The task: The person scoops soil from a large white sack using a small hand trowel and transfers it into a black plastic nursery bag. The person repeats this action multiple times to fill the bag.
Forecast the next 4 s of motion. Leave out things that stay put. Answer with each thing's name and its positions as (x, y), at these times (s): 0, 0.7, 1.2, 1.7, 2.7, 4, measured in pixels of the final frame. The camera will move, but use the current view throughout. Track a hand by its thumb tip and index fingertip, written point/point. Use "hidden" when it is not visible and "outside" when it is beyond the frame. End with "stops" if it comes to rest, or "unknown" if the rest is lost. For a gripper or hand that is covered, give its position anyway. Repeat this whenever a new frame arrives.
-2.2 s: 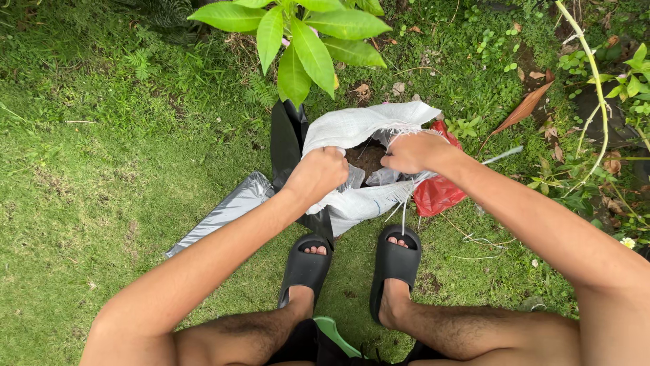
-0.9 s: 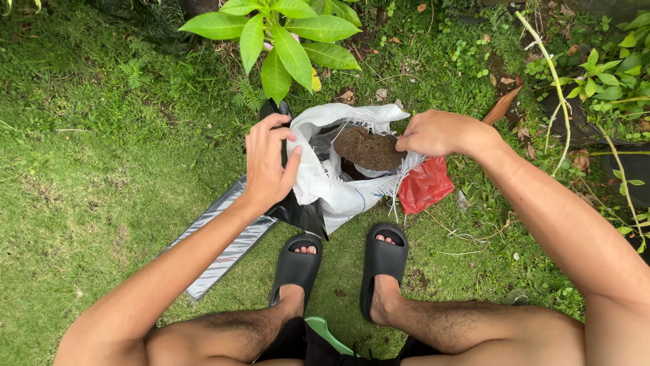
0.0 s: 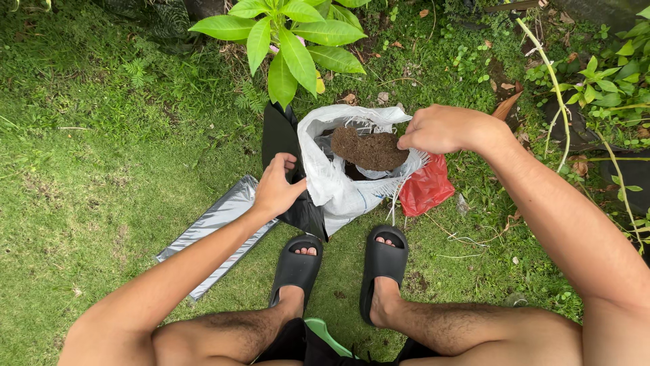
small metal hand trowel: (376, 149) (375, 141) (347, 142) (304, 149) (268, 167) (348, 144)
black plastic nursery bag: (287, 168) (282, 167) (269, 162) (267, 170) (259, 176) (252, 152)
left hand: (308, 181)/(291, 160) (272, 166)/(263, 152) (255, 165)/(261, 154) (247, 178)/(246, 153) (241, 186)/(236, 161) (275, 172)/(267, 150)
right hand: (399, 144)/(409, 144) (400, 135)/(407, 132) (372, 132)/(385, 134) (323, 138)/(340, 136) (285, 152)/(294, 145) (375, 132)/(378, 129)

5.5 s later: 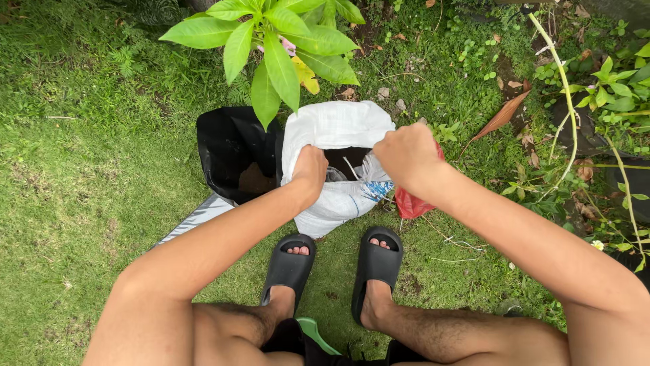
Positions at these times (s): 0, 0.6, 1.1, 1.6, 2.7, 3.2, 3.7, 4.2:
small metal hand trowel: hidden (381, 136) (345, 146) hidden hidden hidden hidden (345, 156)
left hand: (304, 178)/(308, 169) (311, 162)/(311, 165) (312, 163)/(314, 163) (312, 174)/(330, 148) (299, 185)/(302, 173) (308, 178)/(309, 154) (320, 185)/(316, 184) (313, 191)/(311, 187)
right hand: (395, 156)/(396, 159) (416, 142)/(393, 142) (365, 158)/(367, 161) (363, 156)/(365, 157) (352, 155)/(353, 157) (345, 153)/(348, 156) (355, 154)/(356, 156) (367, 163)/(366, 163)

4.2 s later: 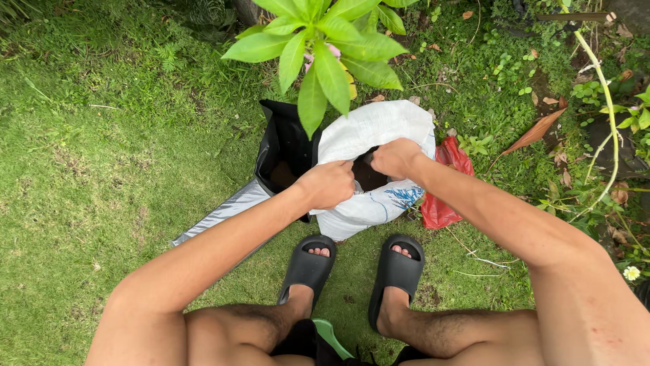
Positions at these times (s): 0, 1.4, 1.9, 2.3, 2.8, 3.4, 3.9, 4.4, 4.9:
small metal hand trowel: (370, 160) hidden (368, 174) (367, 176) (366, 177) (366, 183) (367, 184) (370, 181) (383, 172)
left hand: (337, 191)/(336, 187) (333, 189)/(334, 187) (331, 193)/(336, 188) (332, 201)/(336, 189) (334, 200)/(337, 189) (335, 206)/(336, 194) (339, 213)/(337, 188) (342, 213)/(370, 147) (347, 214)/(377, 145)
right hand: (391, 168)/(389, 168) (383, 173)/(383, 166) (386, 167)/(377, 152) (379, 174)/(378, 164) (379, 181)/(383, 172) (379, 186)/(380, 171) (383, 190)/(393, 183) (387, 184)/(396, 179) (401, 173)/(412, 168)

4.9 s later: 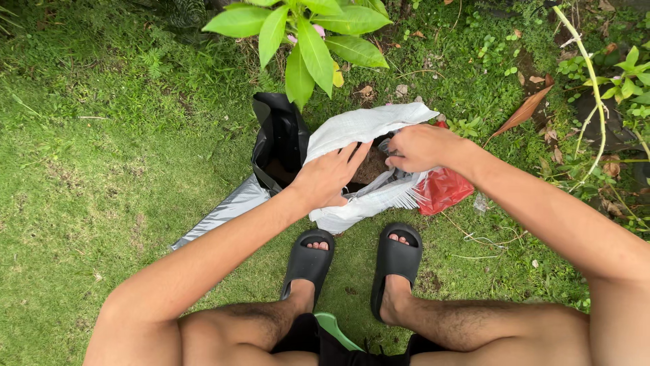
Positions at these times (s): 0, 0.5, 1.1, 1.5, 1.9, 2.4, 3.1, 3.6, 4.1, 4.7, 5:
small metal hand trowel: (373, 165) (381, 158) (385, 146) (381, 142) (349, 145) (320, 141) (297, 150) (290, 159) (269, 140) (298, 137) (349, 134)
black plastic nursery bag: (279, 143) (279, 143) (279, 143) (279, 143) (279, 143) (281, 160) (277, 160) (274, 155) (275, 157) (272, 144) (272, 144)
left hand: (340, 209)/(364, 138) (356, 199)/(372, 129) (362, 190)/(352, 120) (344, 183)/(319, 109) (289, 141)/(275, 111) (280, 167)/(272, 143) (256, 179)/(256, 158) (254, 188)/(249, 154) (258, 185)/(250, 152) (285, 164)/(269, 135) (323, 156)/(315, 142)
right hand: (391, 164)/(401, 159) (405, 157)/(416, 152) (418, 147)/(430, 140) (417, 140)/(426, 134) (383, 142)/(393, 132) (351, 136)/(360, 122) (321, 139)/(332, 120) (308, 149)/(308, 141) (290, 145)/(297, 147) (332, 135)/(334, 129) (380, 132)/(380, 121)

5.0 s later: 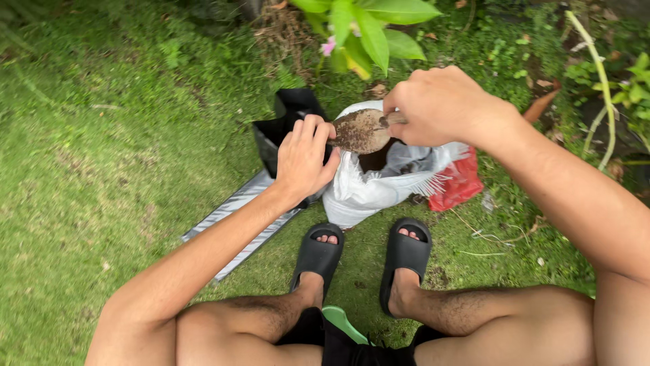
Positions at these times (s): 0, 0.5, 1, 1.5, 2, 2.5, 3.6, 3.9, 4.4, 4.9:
small metal hand trowel: (366, 130) (426, 126) (438, 129) (429, 154) (385, 143) hidden hidden hidden hidden hidden
white woven soil sack: (384, 170) (380, 163) (361, 160) (358, 163) (359, 164) (366, 165) (369, 165) stops
left hand: (337, 151)/(330, 137) (375, 159)/(378, 155) (356, 179)/(375, 174) (361, 186)/(348, 175) (338, 165)/(353, 141) (333, 173)/(335, 172) (327, 174)/(326, 173) stops
right hand: (399, 128)/(398, 118) (480, 130)/(474, 112) (485, 135)/(479, 121) (475, 158)/(467, 143) (413, 162)/(412, 160) (388, 153)/(388, 154) (374, 154)/(374, 154) (357, 152)/(354, 143) (361, 152)/(362, 146) (370, 156)/(371, 152)

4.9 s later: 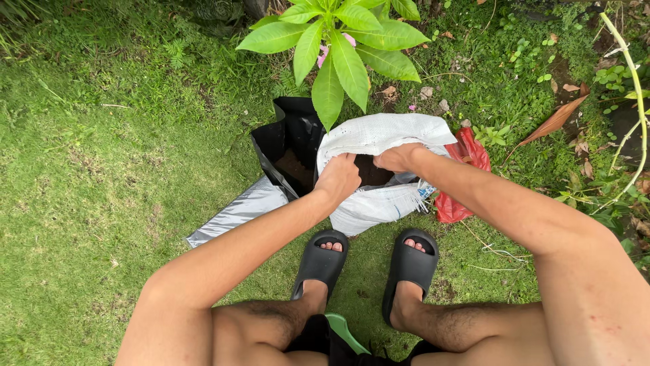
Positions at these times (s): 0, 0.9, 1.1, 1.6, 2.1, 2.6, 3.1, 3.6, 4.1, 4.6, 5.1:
small metal hand trowel: hidden (377, 169) (378, 172) (383, 176) (384, 175) (385, 171) (393, 168) (407, 159) (409, 151) (380, 147) (348, 143)
left hand: (335, 182)/(335, 179) (338, 182)/(339, 177) (338, 183)/(339, 178) (341, 183)/(343, 182) (344, 181)/(346, 180) (355, 180)/(388, 147) (363, 199)/(399, 142) (382, 195)/(402, 140) (386, 192)/(384, 124) (345, 179)/(323, 107) (289, 153)/(296, 145)
right hand: (380, 160)/(380, 157) (403, 176)/(408, 172) (402, 178)/(411, 173) (402, 182)/(412, 176) (403, 180)/(414, 174) (405, 175)/(413, 172) (415, 169)/(423, 165) (436, 160)/(443, 154) (445, 151)/(453, 146) (416, 143)/(430, 136) (381, 135)/(391, 127)

